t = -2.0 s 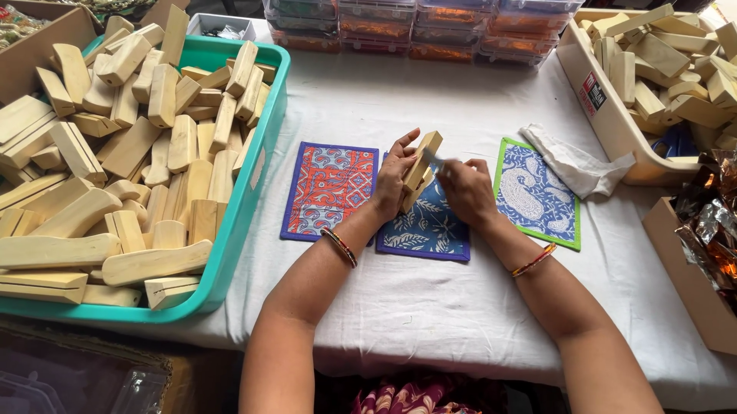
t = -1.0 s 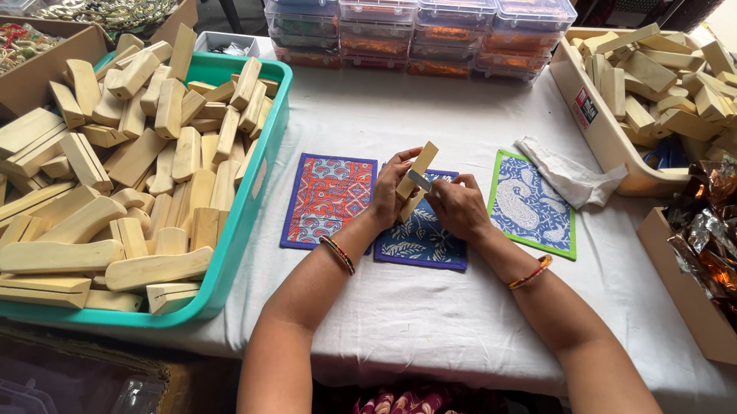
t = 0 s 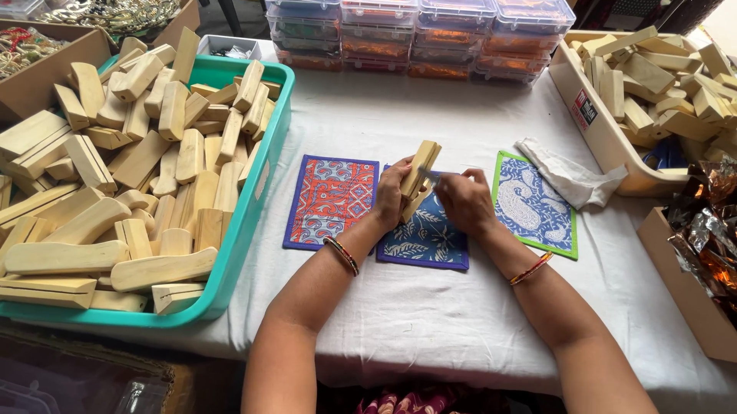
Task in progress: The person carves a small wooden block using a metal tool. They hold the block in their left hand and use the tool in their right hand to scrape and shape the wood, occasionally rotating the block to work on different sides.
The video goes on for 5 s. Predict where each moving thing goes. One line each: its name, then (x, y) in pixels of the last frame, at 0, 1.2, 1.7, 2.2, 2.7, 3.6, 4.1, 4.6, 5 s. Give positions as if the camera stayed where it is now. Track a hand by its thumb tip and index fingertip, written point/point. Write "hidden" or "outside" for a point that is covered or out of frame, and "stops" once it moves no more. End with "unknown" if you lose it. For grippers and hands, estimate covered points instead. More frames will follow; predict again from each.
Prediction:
flat metal file: (431, 175) (438, 168) (429, 179) (425, 183) (422, 184) (432, 172) (439, 166) (470, 144) (445, 158)
slotted wooden block: (416, 202) (416, 202) (416, 202) (416, 202) (416, 202) (416, 202) (416, 202) (416, 202) (431, 174)
left hand: (407, 165)/(423, 155) (407, 165)/(422, 154) (416, 167)/(422, 145) (410, 163)/(425, 149) (409, 162)/(422, 147) (410, 160)/(423, 147) (407, 156)/(421, 144) (428, 179)/(423, 160) (427, 171)/(414, 144)
right hand: (432, 186)/(440, 183) (436, 189)/(443, 187) (434, 189)/(441, 187) (434, 187)/(441, 183) (432, 186)/(439, 182) (435, 187)/(444, 187) (440, 182)/(447, 183) (471, 160)/(471, 171) (448, 174)/(454, 176)

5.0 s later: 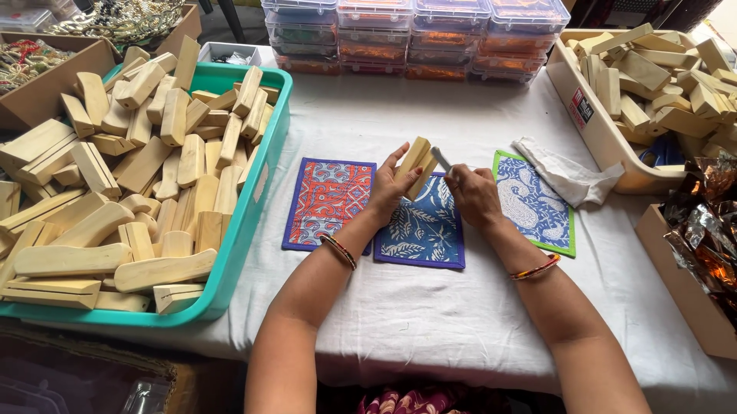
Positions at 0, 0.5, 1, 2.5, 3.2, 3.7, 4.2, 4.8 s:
flat metal file: (442, 161) (438, 161) (435, 167) (422, 191) (424, 183) (419, 193) (472, 146) (464, 148)
slotted wooden block: (412, 160) (412, 160) (410, 160) (422, 175) (423, 176) (423, 175) (422, 169) (428, 162)
slotted wooden block: (423, 176) (420, 172) (415, 170) (414, 191) stops
left hand: (425, 174)/(412, 147) (414, 167)/(411, 146) (413, 166)/(409, 146) (409, 175)/(420, 155) (412, 169)/(426, 154) (412, 168)/(425, 154) (419, 173)/(415, 158) (430, 176)/(419, 175)
right hand: (445, 176)/(452, 179) (437, 182)/(445, 185) (435, 187)/(443, 191) (432, 190)/(439, 191) (430, 189)/(441, 191) (431, 193)/(440, 191) (467, 161)/(468, 174) (458, 166)/(462, 174)

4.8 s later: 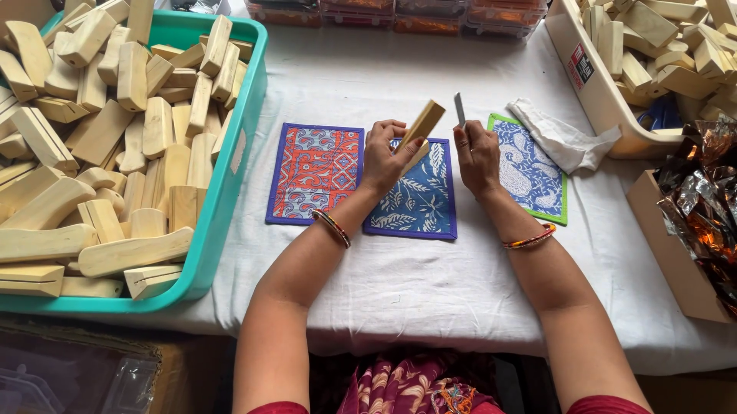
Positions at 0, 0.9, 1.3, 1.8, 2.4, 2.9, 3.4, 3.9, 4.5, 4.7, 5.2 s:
flat metal file: (461, 112) (411, 156) (435, 120) (437, 123) (413, 152) (417, 148) (448, 122) (447, 119) (456, 119) (421, 147) (412, 169)
slotted wooden block: (421, 128) (417, 134) (412, 134) (414, 137) (417, 135) (415, 136) (407, 124) (407, 134) (392, 143) hidden hidden
slotted wooden block: (417, 156) (417, 156) (417, 156) (417, 156) (417, 156) (417, 156) (417, 156) (417, 156) (436, 148) (421, 143) (427, 144)
left hand: (425, 143)/(413, 141) (402, 134)/(418, 114) (401, 135)/(416, 115) (404, 135)/(420, 119) (402, 133)/(418, 117) (400, 132)/(417, 117) (396, 131)/(397, 118) (422, 161)/(402, 141) (434, 158)/(428, 132) (402, 134)/(417, 135) (409, 132)/(418, 117)
right hand: (454, 131)/(458, 140) (424, 150)/(433, 151) (427, 145)/(438, 151) (429, 146)/(437, 147) (424, 150)/(434, 151) (427, 150)/(438, 152) (447, 135)/(454, 146) (447, 135)/(453, 142) (452, 133)/(456, 136) (430, 152)/(439, 151) (423, 166)/(435, 164)

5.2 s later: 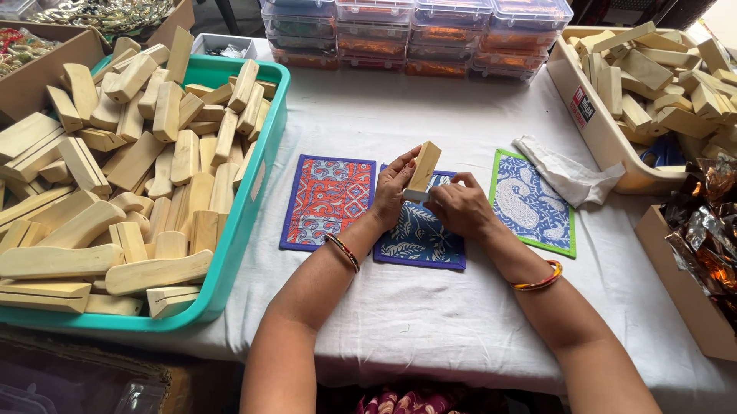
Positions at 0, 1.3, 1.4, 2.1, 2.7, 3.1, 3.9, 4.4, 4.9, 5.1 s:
flat metal file: (417, 195) (439, 162) (422, 184) (456, 158) (422, 186) (422, 188) (418, 191) (426, 175) (415, 193) (430, 170)
right hand: (427, 192)/(438, 191) (431, 182)/(442, 181) (426, 185)/(439, 184) (452, 168)/(459, 174) (430, 189)/(441, 184) (431, 186)/(441, 184) (429, 189)/(440, 191) (430, 180)/(441, 183) (424, 194)/(435, 189) (431, 186)/(441, 187)

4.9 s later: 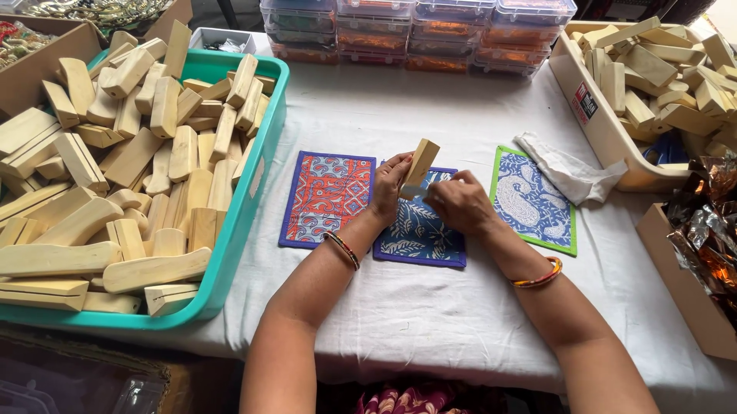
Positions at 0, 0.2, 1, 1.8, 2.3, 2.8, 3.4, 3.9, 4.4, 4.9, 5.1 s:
flat metal file: (416, 191) (431, 168) (424, 182) (453, 150) (415, 193) (427, 178) (416, 187) (415, 190) (451, 161) stops
slotted wooden block: hidden hidden hidden (409, 166) (413, 166) (405, 160) (419, 174) (420, 175) (409, 169) (422, 177) (424, 173)
slotted wooden block: (419, 167) (419, 171) (423, 173) (429, 212) (429, 212) (430, 179) (442, 179) (442, 180) (425, 178) (429, 172) (434, 170)
left hand: (408, 159)/(422, 153) (409, 161)/(421, 153) (413, 161)/(424, 153) (407, 175)/(403, 155) (399, 155)/(412, 147) (391, 152)/(401, 139) (409, 162)/(423, 156) (410, 160)/(427, 162) (403, 156)/(402, 144) (421, 170)/(413, 147) (421, 168)/(408, 145)
right hand: (425, 192)/(436, 187) (432, 184)/(442, 185) (430, 185)/(444, 184) (453, 165)/(459, 171) (425, 194)/(435, 194) (429, 191)/(441, 188) (426, 190)/(440, 192) (427, 190)/(442, 194) (437, 187)/(441, 172) (438, 181)/(439, 171) (425, 196)/(439, 166)

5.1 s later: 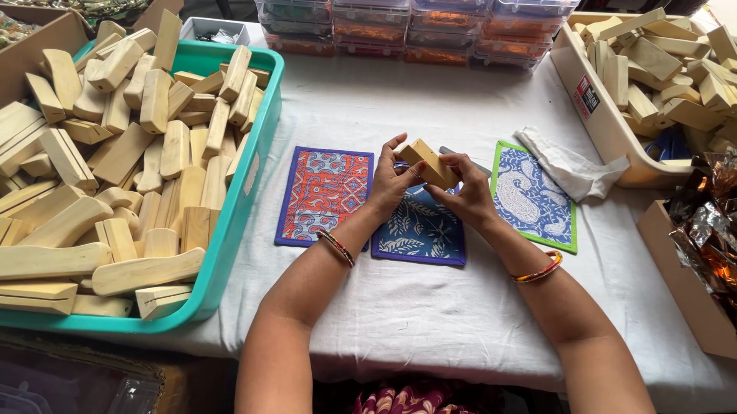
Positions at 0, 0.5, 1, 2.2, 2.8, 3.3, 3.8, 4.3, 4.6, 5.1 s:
flat metal file: (451, 154) (453, 156) (451, 147) (436, 163) (429, 164) (419, 176) (415, 183) (432, 161) (439, 147) (427, 165)
slotted wooden block: (424, 166) (408, 153) (404, 156) (415, 163) (411, 159) (414, 161) (414, 162) (416, 163) (412, 160) (410, 160)
slotted wooden block: (435, 163) (420, 149) (413, 153) (427, 162) (422, 157) stops
left hand: (421, 161)/(408, 137) (407, 151)/(414, 147) (392, 148)/(409, 143) (404, 151)/(418, 139) (401, 150)/(415, 141) (406, 152)/(417, 139) (405, 152)/(416, 138) (409, 151)/(419, 138) (406, 153)/(417, 138) (403, 152)/(415, 137)
right hand: (425, 189)/(439, 159) (454, 164)/(456, 154) (459, 162)/(462, 145) (437, 175)/(438, 159) (432, 180)/(437, 169) (436, 182)/(439, 169) (435, 179)/(441, 175) (437, 176)/(442, 166) stops

